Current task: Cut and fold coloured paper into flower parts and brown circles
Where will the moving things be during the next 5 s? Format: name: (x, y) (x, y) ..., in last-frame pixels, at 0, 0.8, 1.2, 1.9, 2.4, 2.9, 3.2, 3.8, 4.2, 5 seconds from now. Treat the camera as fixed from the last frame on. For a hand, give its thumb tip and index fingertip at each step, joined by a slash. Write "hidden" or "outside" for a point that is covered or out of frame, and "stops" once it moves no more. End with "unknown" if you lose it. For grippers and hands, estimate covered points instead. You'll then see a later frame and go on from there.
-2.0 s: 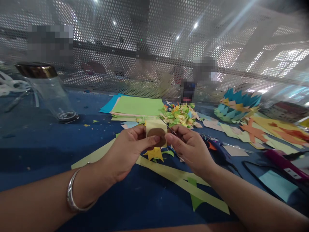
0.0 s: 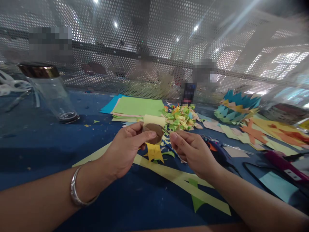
folded pale yellow paper piece: (154, 121) (157, 121) (161, 123) (161, 124) (162, 124) (164, 124) (163, 124) (161, 125) (160, 125) (166, 127)
left hand: (159, 131)/(159, 132) (157, 133)/(159, 135) (159, 137)/(162, 137) (160, 138)/(161, 138) (159, 139)/(163, 136) (160, 138)/(162, 140) (161, 137)/(161, 142) (161, 139)/(164, 138) (160, 140)/(164, 140) (160, 140)/(158, 145)

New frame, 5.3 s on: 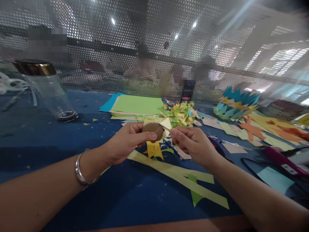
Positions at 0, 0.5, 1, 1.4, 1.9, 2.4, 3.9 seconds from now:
brown cardboard circle: (153, 131) (154, 133) (154, 137) (154, 137) (156, 138) (157, 140) (158, 130)
left hand: (159, 136)/(156, 140) (158, 139)/(155, 142) (158, 142)/(158, 146) (157, 142)/(160, 145) (163, 143)/(159, 147) (165, 144)/(164, 145) (163, 131)/(165, 128)
right hand: (171, 130)/(179, 146) (170, 132)/(178, 147) (169, 134)/(178, 148) (169, 134)/(177, 146) (166, 135)/(169, 139) (167, 139)/(168, 140) (174, 128)/(178, 144)

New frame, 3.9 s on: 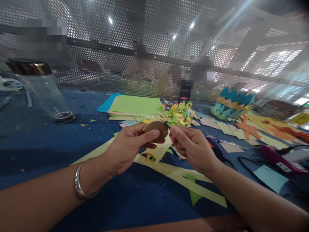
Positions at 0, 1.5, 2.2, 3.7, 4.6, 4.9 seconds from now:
brown cardboard circle: (156, 131) (154, 131) (155, 132) (154, 133) (152, 135) (151, 135)
left hand: (161, 132)/(164, 128) (159, 134)/(161, 133) (158, 134)/(161, 136) (159, 135)/(162, 134) (158, 137)/(160, 136) (156, 138)/(159, 136)

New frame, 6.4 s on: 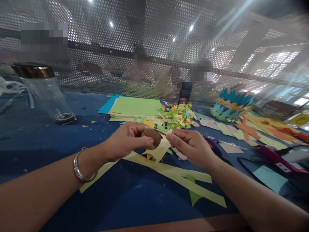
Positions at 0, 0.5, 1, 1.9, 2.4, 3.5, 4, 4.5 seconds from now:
brown cardboard circle: (151, 138) (151, 139) (152, 140) (156, 142) (158, 137) (156, 134) (154, 133) (152, 133)
small scissors: (165, 135) (164, 135) (164, 134) (169, 134) (174, 132) (167, 131) stops
left hand: (155, 142)/(156, 145) (154, 146)/(157, 147) (153, 147)/(157, 148) (156, 146)/(155, 148) (162, 138)/(162, 142) (158, 137)/(160, 139) (157, 135)/(156, 140) (156, 134)/(158, 137)
right hand: (167, 136)/(177, 150) (166, 137)/(180, 150) (167, 135)/(178, 148) (161, 143)/(167, 142) (165, 138)/(169, 139) (170, 132)/(176, 147) (170, 131)/(179, 147) (170, 133)/(179, 148)

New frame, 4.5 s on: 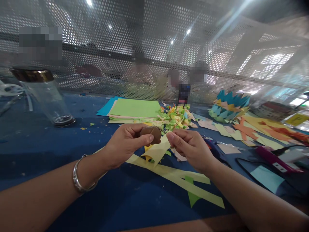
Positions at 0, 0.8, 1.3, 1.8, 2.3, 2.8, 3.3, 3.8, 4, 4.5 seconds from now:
brown cardboard circle: (151, 135) (149, 137) (149, 138) (149, 139) (151, 141) (151, 149) (143, 153) (135, 157) stops
folded pale yellow paper piece: hidden hidden hidden hidden hidden hidden (127, 157) (149, 132) (147, 128) (155, 138)
small scissors: (165, 133) (163, 135) (163, 136) (162, 136) (164, 143) (165, 148) (165, 149) (166, 152) (166, 152) hidden
left hand: (154, 137)/(156, 139) (153, 139)/(153, 143) (152, 141)/(152, 147) (151, 143)/(147, 149) (156, 144)/(156, 143) (156, 151)/(142, 154) (145, 149)/(129, 155) (152, 130)/(148, 135) (150, 128)/(146, 131) (158, 138)/(156, 135)
right hand: (168, 134)/(177, 149) (166, 136)/(176, 150) (165, 137)/(175, 150) (165, 138)/(176, 151) (168, 132)/(178, 144) (162, 151)/(173, 154) (163, 153)/(174, 155) (165, 157)/(174, 154) (164, 158)/(173, 155) (163, 148)/(162, 147)

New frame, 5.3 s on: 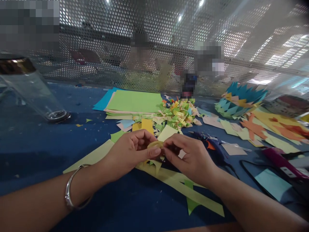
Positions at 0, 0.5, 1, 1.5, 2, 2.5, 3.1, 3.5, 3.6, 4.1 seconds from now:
folded pale yellow paper piece: (155, 146) (156, 146) (156, 147) (157, 148) (153, 154) (156, 150) (158, 151) (158, 153) (156, 149) (150, 142)
left hand: (163, 148)/(158, 147) (161, 145)/(154, 147) (161, 146)/(154, 149) (162, 148)/(156, 152) (157, 161)/(156, 166) (162, 154)/(157, 160) (161, 156)/(157, 154) (159, 155)/(154, 155) (158, 151)/(151, 150) (159, 148)/(154, 140)
right hand: (167, 151)/(166, 152) (165, 149)/(167, 153) (163, 149)/(165, 149) (163, 150)/(166, 154) (162, 155)/(164, 158) (163, 155)/(166, 158) (165, 157)/(169, 159) (167, 158)/(169, 159) (170, 153)/(172, 155) (165, 155)/(164, 155)

